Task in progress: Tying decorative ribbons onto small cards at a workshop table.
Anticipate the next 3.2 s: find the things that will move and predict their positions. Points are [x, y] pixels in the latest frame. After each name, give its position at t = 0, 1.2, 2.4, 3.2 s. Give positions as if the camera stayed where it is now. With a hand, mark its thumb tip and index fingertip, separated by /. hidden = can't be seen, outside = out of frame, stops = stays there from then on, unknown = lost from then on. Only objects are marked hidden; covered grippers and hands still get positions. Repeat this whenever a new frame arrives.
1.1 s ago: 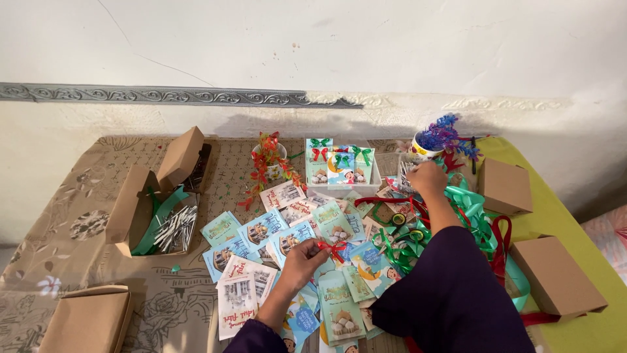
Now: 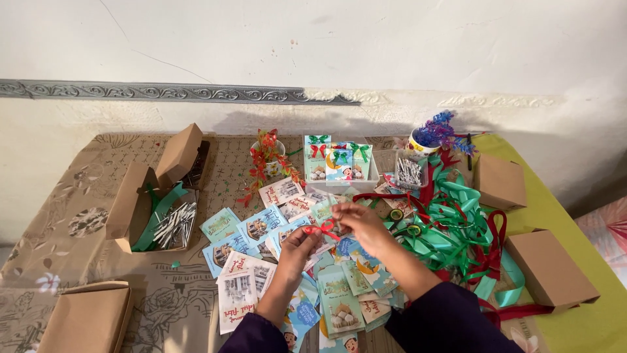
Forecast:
right hand: [336, 217]/[333, 212] [325, 244]/[328, 235] [330, 240]/[325, 230] [327, 240]/[327, 236]

